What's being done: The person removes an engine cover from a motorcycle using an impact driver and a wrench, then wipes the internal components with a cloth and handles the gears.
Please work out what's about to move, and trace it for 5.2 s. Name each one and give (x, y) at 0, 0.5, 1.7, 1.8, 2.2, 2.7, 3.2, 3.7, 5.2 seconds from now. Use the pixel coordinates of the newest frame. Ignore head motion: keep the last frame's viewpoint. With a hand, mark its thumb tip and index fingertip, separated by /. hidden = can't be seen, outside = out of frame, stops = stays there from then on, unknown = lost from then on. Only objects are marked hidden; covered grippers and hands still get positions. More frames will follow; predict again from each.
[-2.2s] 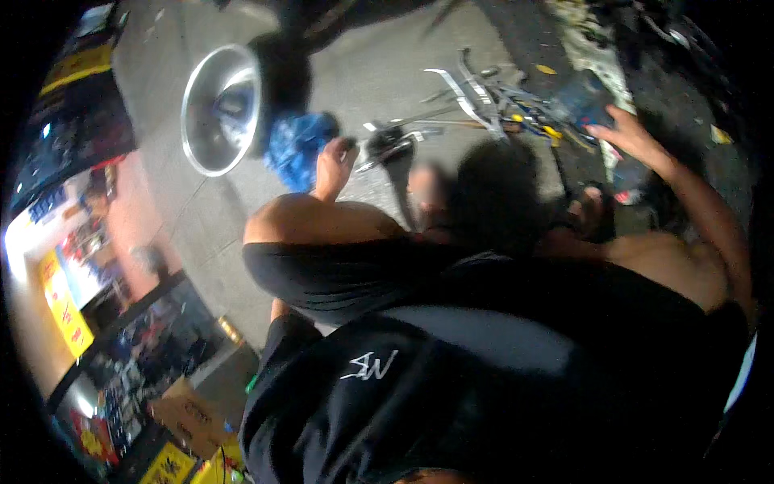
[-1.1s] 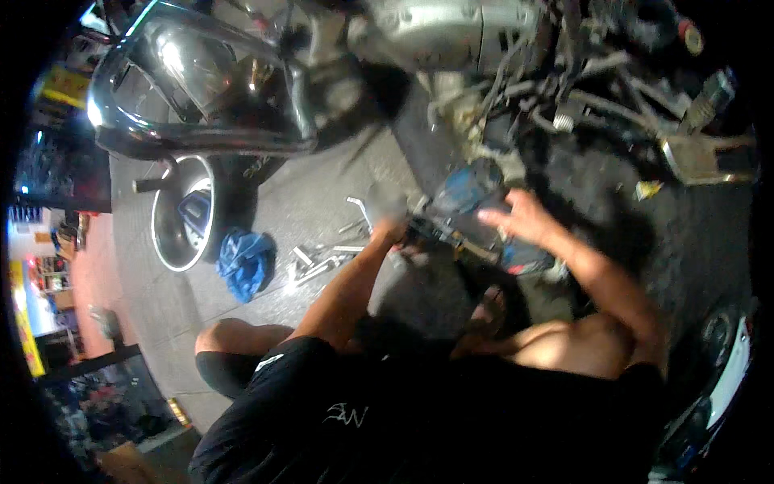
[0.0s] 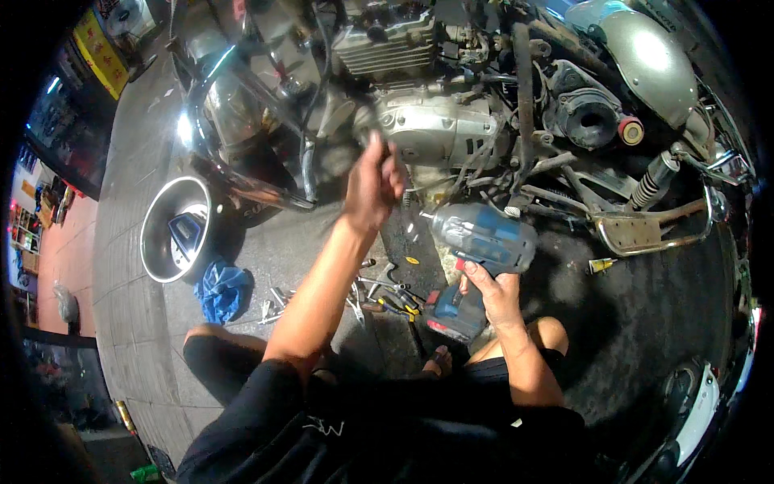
blue cordless impact driver: (484, 240) (517, 276) (454, 270) (483, 270) (482, 274) (505, 313) (514, 286) (520, 279) (428, 312)
steel socket extension: (377, 143) (468, 171) (481, 191) (493, 192) (488, 194) (504, 233) (494, 217) (496, 219) (402, 228)
slim steel driver bit: hidden hidden (484, 133) (492, 134) (486, 135) (507, 172) (502, 174) (498, 175) hidden
left hand: (373, 136)/(391, 151) (421, 102)/(434, 112) (496, 138)/(501, 151) (503, 140)/(508, 153) (503, 141)/(508, 154) (523, 188)/(519, 198) (512, 183)/(509, 191) (512, 185)/(509, 187) (412, 185)/(417, 200)
right hand: (470, 263)/(469, 252) (496, 286)/(505, 270) (459, 274)/(499, 247) (470, 274)/(493, 255) (464, 278)/(473, 268) (471, 307)/(480, 296) (464, 282)/(469, 283) (470, 285)/(481, 271) (428, 297)/(410, 278)

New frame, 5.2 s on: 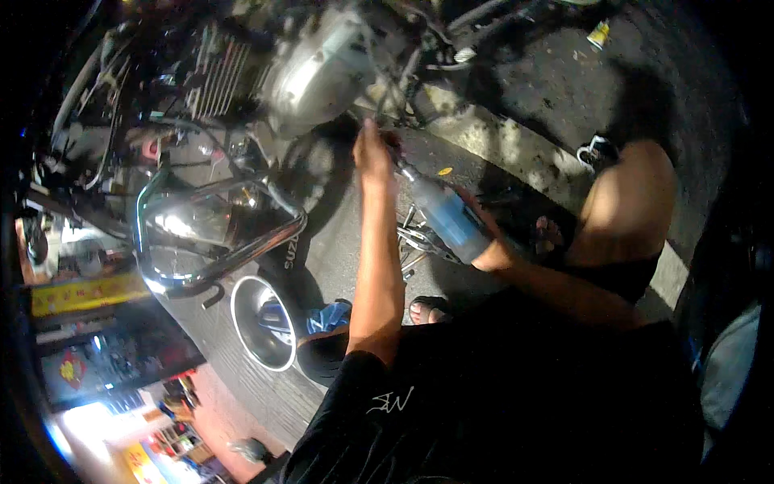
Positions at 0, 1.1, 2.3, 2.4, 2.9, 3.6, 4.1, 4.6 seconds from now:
blue cordless impact driver: (450, 220) (466, 167) (422, 258) (420, 258) (441, 261) (462, 253) stops
steel socket extension: (397, 157) (401, 122) (375, 193) (379, 200) hidden hidden hidden hidden
slim steel driver bit: hidden (383, 86) (351, 164) (357, 171) hidden hidden hidden hidden
small silver slotted engine cover: (357, 42) (357, 42) (357, 42) (357, 42) (357, 42) (357, 42) (377, 24) (371, 22)
dusty black cable bundle: (381, 51) (381, 51) (381, 51) (381, 51) (381, 51) (376, 58) (389, 23) (380, 15)
left hand: (367, 119)/(386, 125) (401, 96)/(398, 99) (378, 180)/(366, 169) (379, 185)/(367, 176) (418, 213)/(413, 214) (401, 86)/(389, 70) (433, 55)/(394, 44) (417, 43)/(397, 33)
right hand: (468, 195)/(442, 191) (430, 195)/(443, 154) (439, 254)/(432, 229) (440, 259)/(431, 226) (452, 254)/(445, 239) (397, 27)/(390, 33) (409, 33)/(399, 32) (415, 52)/(409, 49)

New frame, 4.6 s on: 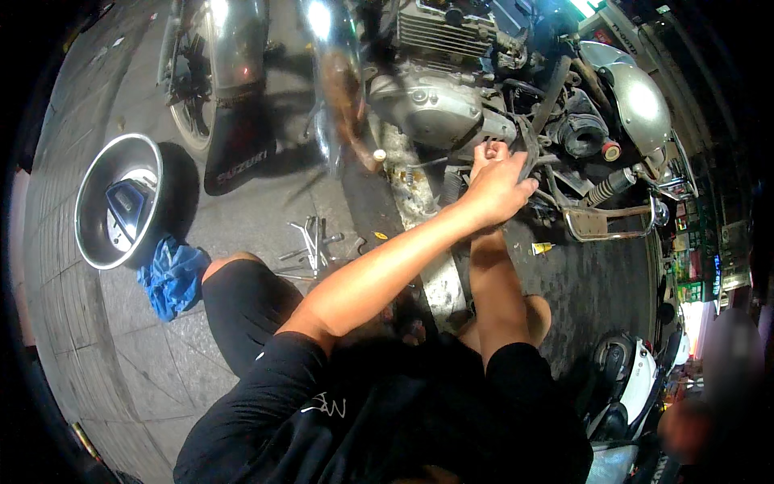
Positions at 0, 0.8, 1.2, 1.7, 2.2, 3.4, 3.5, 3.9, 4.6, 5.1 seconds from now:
small silver slotted engine cover: (497, 128) (525, 253) (507, 294) (501, 309) hidden hidden hidden hidden (505, 311) (505, 311)
dusty black cable bundle: (528, 148) (517, 174) (489, 181) (513, 184) (497, 159) stops
left hand: (531, 184)/(524, 165) (509, 233)/(503, 198) (451, 243)/(449, 215) (488, 242)/(483, 232) (466, 203)/(454, 182) (481, 129)/(465, 98) (477, 132)/(465, 94) (386, 241)/(387, 217) (314, 228)/(314, 204) (318, 248)/(322, 224)
right hand: (485, 164)/(480, 158) (526, 266)/(531, 257) (506, 294)/(507, 293) (503, 304)/(502, 310) (513, 229)/(513, 226) (488, 128)/(499, 118) (491, 130)/(497, 121) (475, 177)/(475, 168) (342, 284)/(338, 270) (360, 293)/(354, 278)

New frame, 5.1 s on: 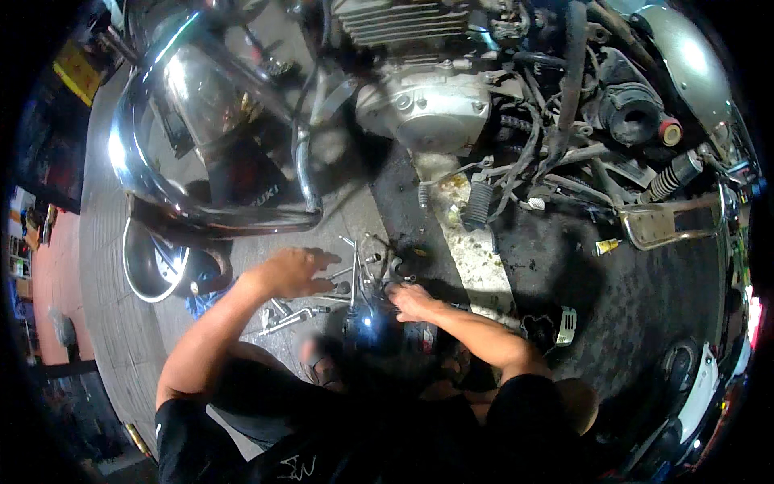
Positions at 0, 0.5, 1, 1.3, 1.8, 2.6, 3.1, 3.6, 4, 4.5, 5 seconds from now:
long screwdriver with brown handle: (405, 294) (547, 293) (658, 293) (552, 219) (489, 168) (462, 125) (434, 115) (437, 114) (457, 133) (470, 133) (479, 128)
left hand: (330, 286)/(337, 258) (387, 324)/(385, 302) (444, 221)/(441, 200) (423, 207)/(418, 175) (420, 172)/(407, 154) (403, 148)/(381, 133) (367, 129)/(356, 114) (354, 133)/(364, 103) (369, 152)/(376, 120) (388, 153)/(393, 118) (408, 146)/(410, 114)
right hand: (401, 316)/(395, 300) (559, 301)/(560, 301) (452, 229)/(453, 233) (453, 142)/(441, 154) (444, 114)/(431, 116) (446, 98)/(430, 96) (446, 92)/(426, 93) (450, 93)/(431, 94) (446, 97)/(429, 100) (458, 98)/(440, 101) (460, 103)/(448, 102)

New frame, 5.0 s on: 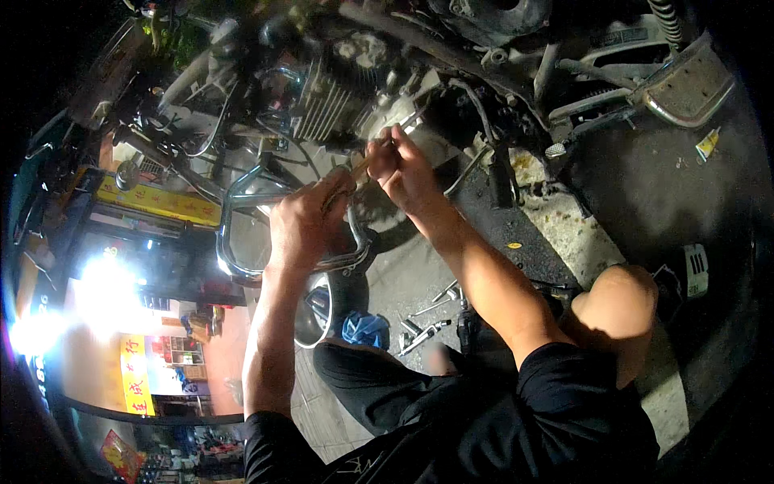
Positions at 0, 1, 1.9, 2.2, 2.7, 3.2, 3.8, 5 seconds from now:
blue cordless impact driver: (474, 327) (474, 327) (474, 344) (470, 348) (471, 352) (478, 260) (485, 224) (521, 207)
steel socket extension: hidden hidden (457, 291) (460, 297) (459, 305) (402, 182) (425, 140) (431, 131)
slim steel driver bit: hidden (426, 277) (441, 265) (450, 242) (457, 261) hidden hidden hidden
long screwdriver with brown handle: (369, 160) (470, 297) (461, 296) (461, 296) (461, 296) hidden hidden hidden
left hand: (345, 198)/(339, 179) (390, 287)/(394, 277) (473, 302)/(470, 304) (469, 308)/(469, 311) (475, 316)/(475, 315) (408, 200)/(431, 203) (438, 154)/(455, 162) (451, 138)/(458, 141)
right hand: (401, 127)/(387, 136) (541, 283)/(550, 280) (448, 271)/(455, 270) (449, 255)/(456, 253) (499, 348)/(491, 324) (475, 268)/(476, 230) (469, 235)/(477, 206) (493, 222)/(495, 194)

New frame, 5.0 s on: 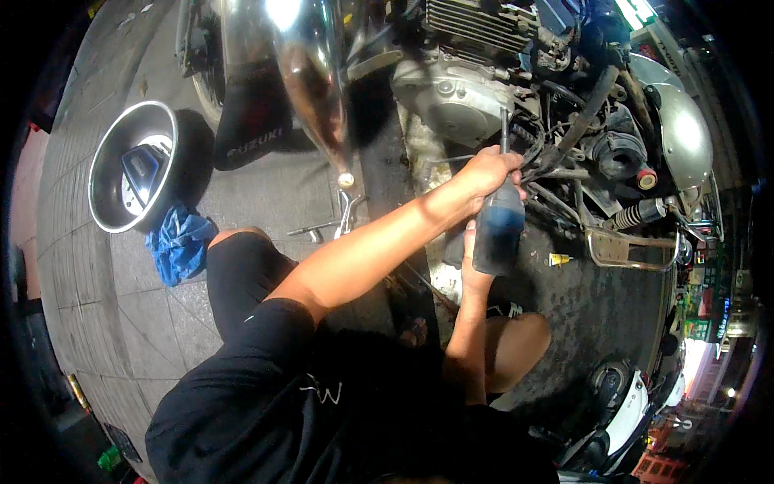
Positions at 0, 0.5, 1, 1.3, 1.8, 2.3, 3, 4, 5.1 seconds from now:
blue cordless impact driver: (498, 227) (487, 226) (449, 216) (450, 217) (431, 213) (447, 214) (402, 200) (396, 200) (389, 203)
steel socket extension: (504, 131) (501, 128) (455, 115) (463, 113) (456, 108) (460, 109) (413, 106) (410, 108) hidden
left hand: (523, 157)/(521, 162) (517, 159)/(515, 167) (472, 144)/(472, 150) (477, 142)/(478, 148) (469, 131)/(474, 138) (479, 135)/(472, 143) (412, 125)/(429, 132) (399, 116)/(428, 128) (388, 122)/(413, 138)
right hand: (475, 222)/(497, 208) (466, 220)/(483, 209) (425, 216)/(442, 205) (421, 213)/(448, 196) (419, 208)/(464, 184) (424, 210)/(448, 193) (384, 204)/(419, 178) (374, 205)/(407, 182) (363, 202)/(383, 183)

